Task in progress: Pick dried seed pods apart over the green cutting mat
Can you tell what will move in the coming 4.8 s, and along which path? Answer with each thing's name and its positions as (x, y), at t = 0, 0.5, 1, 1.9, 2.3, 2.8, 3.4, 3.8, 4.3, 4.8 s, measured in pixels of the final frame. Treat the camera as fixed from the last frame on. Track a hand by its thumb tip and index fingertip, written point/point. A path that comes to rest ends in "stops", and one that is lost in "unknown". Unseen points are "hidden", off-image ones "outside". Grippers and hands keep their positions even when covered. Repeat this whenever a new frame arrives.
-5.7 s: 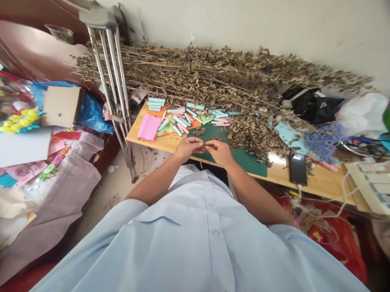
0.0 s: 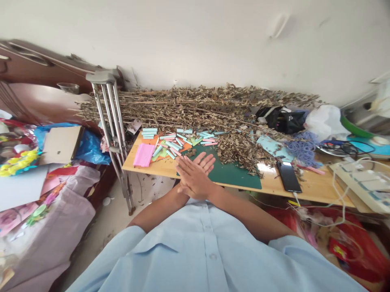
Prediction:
small dried seed pod: hidden hidden hidden hidden hidden hidden (202, 166) (202, 166) (202, 166) (195, 153)
right hand: (180, 188)/(177, 161) (181, 183)/(178, 157) (185, 177)/(184, 155) (228, 167)/(223, 161) (228, 167)/(224, 161) (221, 167)/(219, 162) (203, 168)/(200, 163) (204, 168)/(202, 167) (206, 165)/(206, 164) (204, 165)/(203, 163)

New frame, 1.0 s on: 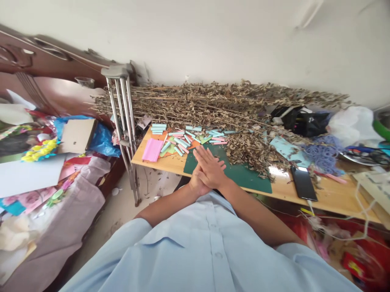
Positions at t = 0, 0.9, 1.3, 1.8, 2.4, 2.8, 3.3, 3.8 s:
small dried seed pod: hidden hidden hidden hidden (209, 164) (210, 165) (209, 164) (203, 151)
right hand: (193, 174)/(193, 151) (236, 167)/(232, 160) (237, 168)/(232, 161) (230, 166)/(228, 161) (211, 166)/(208, 161) (212, 166)/(210, 165) (214, 163)/(214, 162) (212, 163)/(211, 162)

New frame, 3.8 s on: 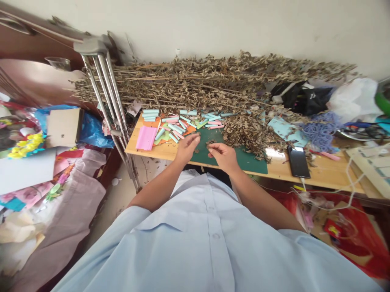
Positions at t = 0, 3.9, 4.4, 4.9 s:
right hand: (208, 149)/(207, 147) (190, 163)/(191, 137) unknown

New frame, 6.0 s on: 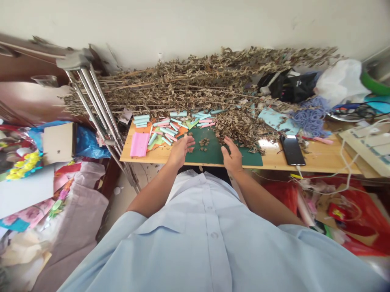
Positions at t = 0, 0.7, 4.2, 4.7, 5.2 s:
left hand: (187, 135)/(193, 138) (194, 150)/(194, 147) unknown
right hand: (224, 148)/(223, 140) (206, 151)/(202, 145) unknown

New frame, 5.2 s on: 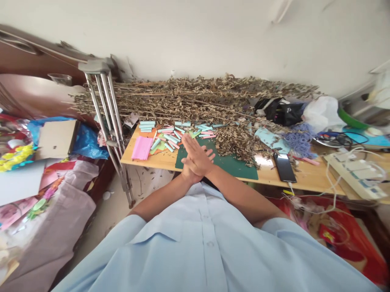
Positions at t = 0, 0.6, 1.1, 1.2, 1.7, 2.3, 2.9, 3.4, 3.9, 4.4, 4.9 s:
small dried seed pod: hidden hidden hidden hidden (193, 157) (185, 152) hidden hidden hidden hidden hidden
left hand: (191, 147)/(205, 143) (185, 147)/(191, 141) unknown
right hand: (181, 165)/(182, 141) (180, 171)/(180, 145) (183, 163)/(182, 140) (195, 150)/(195, 130) (237, 151)/(229, 142) (235, 164)/(231, 158) (226, 164)/(223, 158) (227, 161)/(223, 156) (229, 158)/(225, 155) (229, 160)/(226, 157) (215, 143)/(212, 141)

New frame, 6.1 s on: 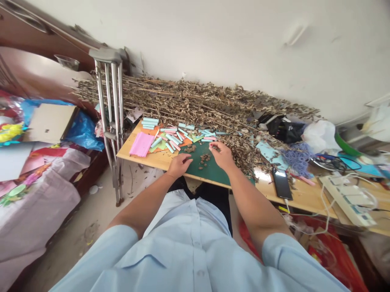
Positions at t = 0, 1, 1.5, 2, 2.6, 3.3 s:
pink rolled paper tube: (214, 147) (198, 162) (197, 163) (198, 163) (196, 163) hidden
left hand: (192, 159)/(192, 156) (197, 164)/(196, 163) stops
right hand: (211, 147)/(209, 145) (196, 163)/(196, 161) (196, 164)/(194, 161) (198, 163)/(197, 161) stops

